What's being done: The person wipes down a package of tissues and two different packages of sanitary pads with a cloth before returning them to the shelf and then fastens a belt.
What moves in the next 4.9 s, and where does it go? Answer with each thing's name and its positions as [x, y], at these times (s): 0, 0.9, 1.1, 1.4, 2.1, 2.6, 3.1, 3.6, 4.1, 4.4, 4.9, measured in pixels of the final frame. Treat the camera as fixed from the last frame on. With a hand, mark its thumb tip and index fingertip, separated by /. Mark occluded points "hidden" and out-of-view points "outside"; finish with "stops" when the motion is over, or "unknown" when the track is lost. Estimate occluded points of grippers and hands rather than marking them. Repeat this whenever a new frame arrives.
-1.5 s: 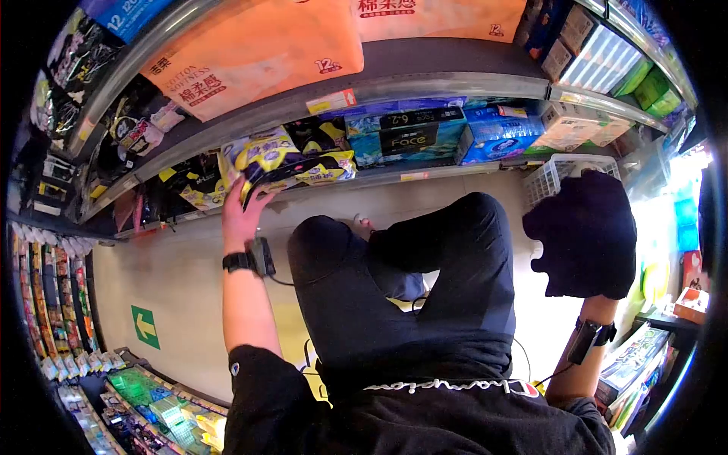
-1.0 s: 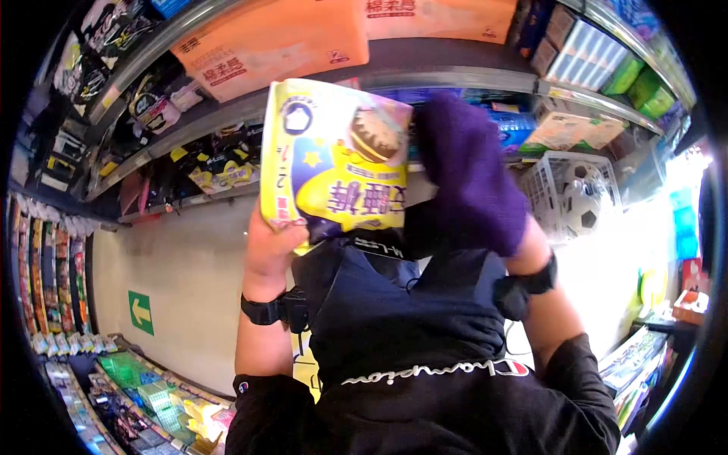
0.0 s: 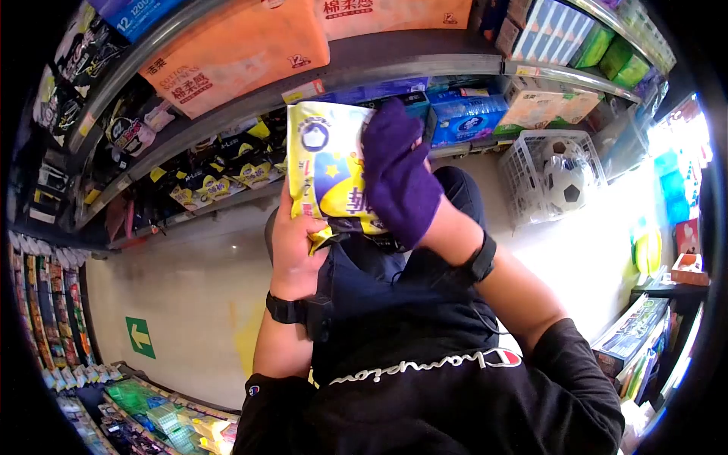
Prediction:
purple cloth: [399, 171] [424, 182] [411, 214] [426, 209] [382, 212] [381, 160] [396, 183] [368, 225] [392, 171] [403, 204] [427, 182]
yellow cartoon sanitary pad pack: [332, 168] [343, 172] [327, 159] [347, 154] [338, 156] [343, 202] [329, 170] [348, 174] [339, 192] [322, 170] [347, 181]
left hand: [322, 218]/[309, 157] [316, 224]/[306, 170] [304, 207]/[290, 156] [314, 200]/[292, 157] [333, 163]/[357, 152] [340, 193]/[350, 183] [323, 184]/[334, 171] [317, 188]/[340, 177] [322, 210]/[333, 169] [282, 195]/[306, 164] [306, 196]/[311, 165]
right hand: [370, 192]/[366, 154] [396, 121]/[360, 129] [384, 226]/[375, 193] [386, 209]/[384, 190] [369, 219]/[358, 184] [357, 155]/[352, 131] [360, 178]/[357, 142] [354, 239]/[337, 206] [361, 166]/[364, 145] [369, 201]/[373, 178] [402, 164]/[403, 161]

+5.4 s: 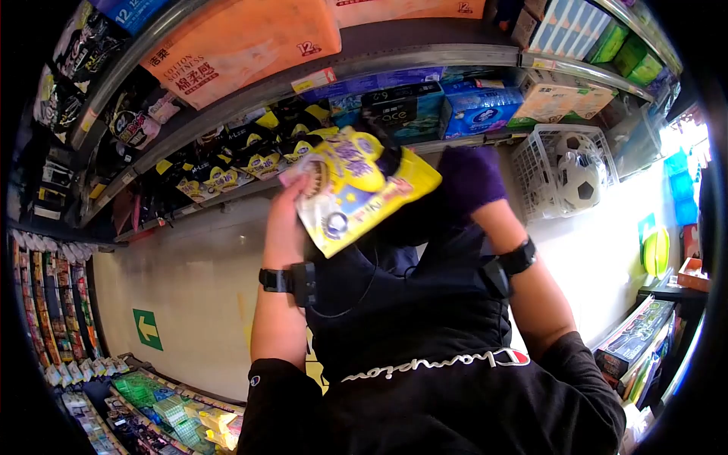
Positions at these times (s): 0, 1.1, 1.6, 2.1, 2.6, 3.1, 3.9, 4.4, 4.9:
purple cloth: [469, 182] [560, 201] [545, 190] [572, 112] [495, 96] [500, 101] [497, 98] [489, 97] [484, 100]
yellow cartoon sanitary pad pack: [353, 185] [286, 122] [286, 122] [286, 121] [294, 130] [324, 176] [324, 176] [324, 176] [334, 177]
large purple-blue tissue pack: [373, 83] [373, 83] [373, 83] [373, 83] [373, 83] [373, 83] [375, 97] [366, 102] [366, 102]
left hand: [302, 172]/[311, 164] [164, 192]/[165, 187] [112, 247]/[115, 241] [342, 133]/[340, 119] [299, 103]/[294, 102] [298, 92]/[306, 95] [309, 104]/[323, 116] [282, 164]/[280, 163] [326, 177]/[330, 157]
right hand: [447, 162]/[448, 159] [553, 192]/[556, 176] [545, 172]/[546, 153] [553, 99]/[556, 69] [484, 84]/[487, 73] [495, 85]/[498, 81] [484, 85]/[488, 80] [480, 87]/[483, 76] [484, 92]/[488, 79]

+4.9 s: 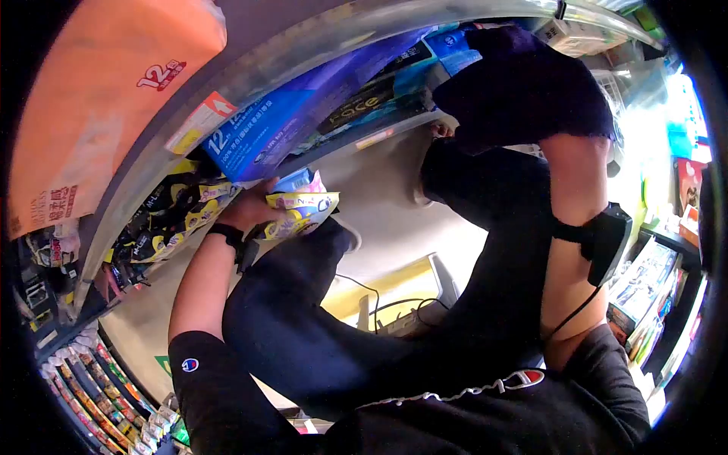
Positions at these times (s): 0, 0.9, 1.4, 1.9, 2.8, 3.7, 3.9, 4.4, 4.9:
purple cloth: [526, 91] [528, 94] [512, 98] [517, 103] [495, 98] [487, 102] [505, 104] [478, 95] [483, 104]
yellow cartoon sanitary pad pack: [296, 207] [246, 233] [181, 238] [182, 204] [169, 202] stops
left hand: [285, 210]/[281, 176] [230, 249]/[220, 230] [180, 266]/[186, 252] [181, 204]/[183, 192] [142, 204]/[139, 196] [162, 227]/[148, 220] [116, 268]/[114, 264] [61, 216]/[41, 209] [60, 243]/[48, 246]
right hand: [526, 78]/[531, 52] [500, 90]/[496, 54] [501, 83]/[504, 53] [507, 89]/[511, 65] [508, 92]/[512, 72] [486, 74]/[493, 53] [483, 81]/[491, 60] [470, 79]/[478, 46] [472, 81]/[479, 51]

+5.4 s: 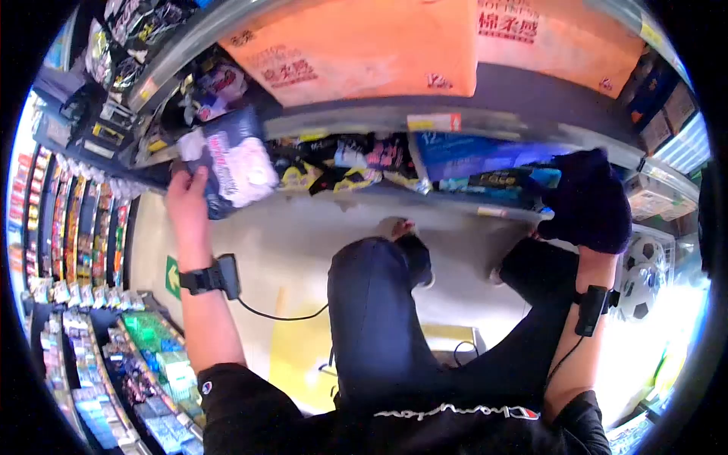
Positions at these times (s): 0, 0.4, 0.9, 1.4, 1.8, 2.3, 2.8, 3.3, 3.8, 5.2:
purple cloth: [586, 202] [532, 226] [545, 212] [549, 213] [574, 222] [499, 225] [532, 218] [557, 229] [547, 228] [572, 242]
black and pink sanitary pad pack: [227, 163] [472, 214] [496, 207] [497, 188] [487, 184] [506, 186] [481, 218] [500, 222] [493, 206] [505, 228]
left hand: [206, 161]/[204, 171] [445, 195]/[425, 190] [465, 168]/[468, 159] [467, 199]/[474, 163] [432, 165]/[460, 160] [484, 210]/[478, 176] [475, 213]/[470, 174] [474, 219]/[476, 176] [445, 171]/[462, 167] [467, 216]/[458, 179]
right hand: [572, 187]/[579, 162] [496, 247]/[519, 161] [525, 195]/[525, 190] [537, 197]/[539, 192] [571, 176]/[587, 165] [477, 233]/[478, 200] [510, 212]/[516, 176] [537, 203]/[547, 183] [551, 172]/[532, 167] [556, 210]/[530, 183]

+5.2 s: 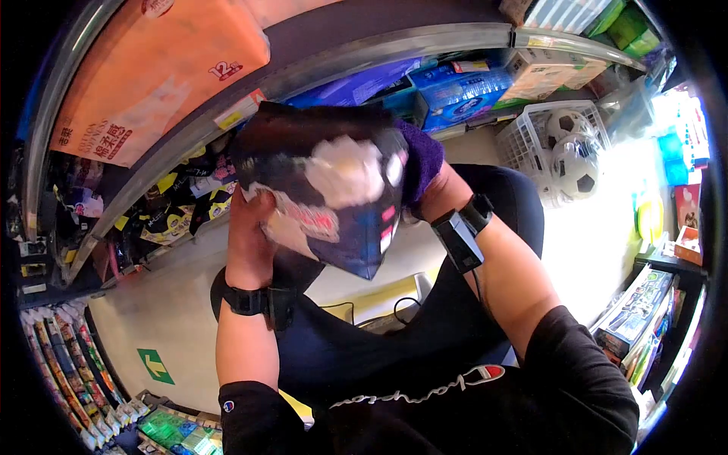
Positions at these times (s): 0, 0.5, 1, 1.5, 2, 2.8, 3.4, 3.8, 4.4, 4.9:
purple cloth: [421, 162] [375, 175] [392, 155] [416, 148] [435, 149] [402, 167] [384, 184] [380, 202] [372, 205] [379, 191]
black and pink sanitary pad pack: [324, 188] [291, 143] [306, 153] [338, 165] [362, 198] [325, 187] [310, 176] [305, 163] stops
left hand: [282, 195]/[273, 158] [239, 154]/[259, 134] [276, 155]/[294, 142] [317, 178]/[338, 174] [257, 160]/[283, 159] [303, 171]/[285, 142] [280, 162]/[259, 144] [270, 167]/[243, 146] stops
right hand: [374, 136]/[324, 123] [337, 155]/[322, 116] [357, 163]/[348, 93] [384, 137]/[382, 119] [388, 139]/[375, 117] [371, 106]/[347, 116] [348, 129]/[310, 141] [348, 150]/[317, 156] [334, 158]/[307, 162] [350, 154]/[326, 153]

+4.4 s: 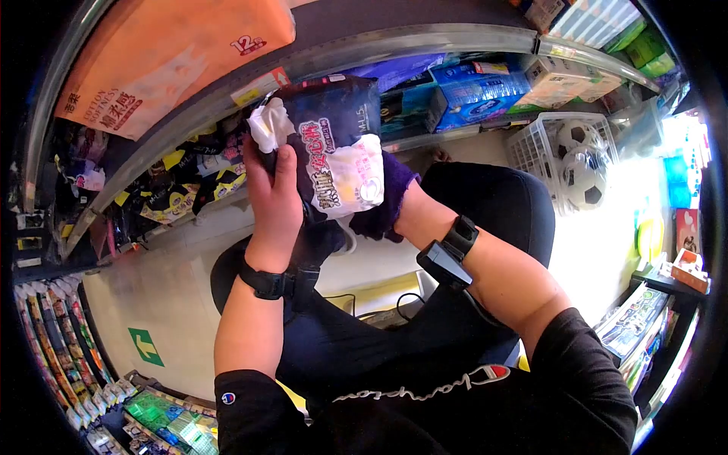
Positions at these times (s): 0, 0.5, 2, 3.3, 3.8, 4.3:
purple cloth: [389, 196] [394, 182] [425, 217] hidden [400, 177] [364, 203]
black and pink sanitary pad pack: [322, 148] [325, 148] [407, 168] [363, 234] [344, 268] [223, 192]
left hand: [287, 139]/[265, 117] [290, 140]/[265, 118] [393, 229]/[372, 141] [325, 370]/[293, 387] [344, 309]/[385, 268] [217, 225]/[201, 171]
right hand: [354, 144]/[326, 145] [367, 142]/[343, 139] [369, 147]/[354, 127] [355, 172]/[342, 154] [335, 177]/[316, 150] [326, 227]/[313, 207]

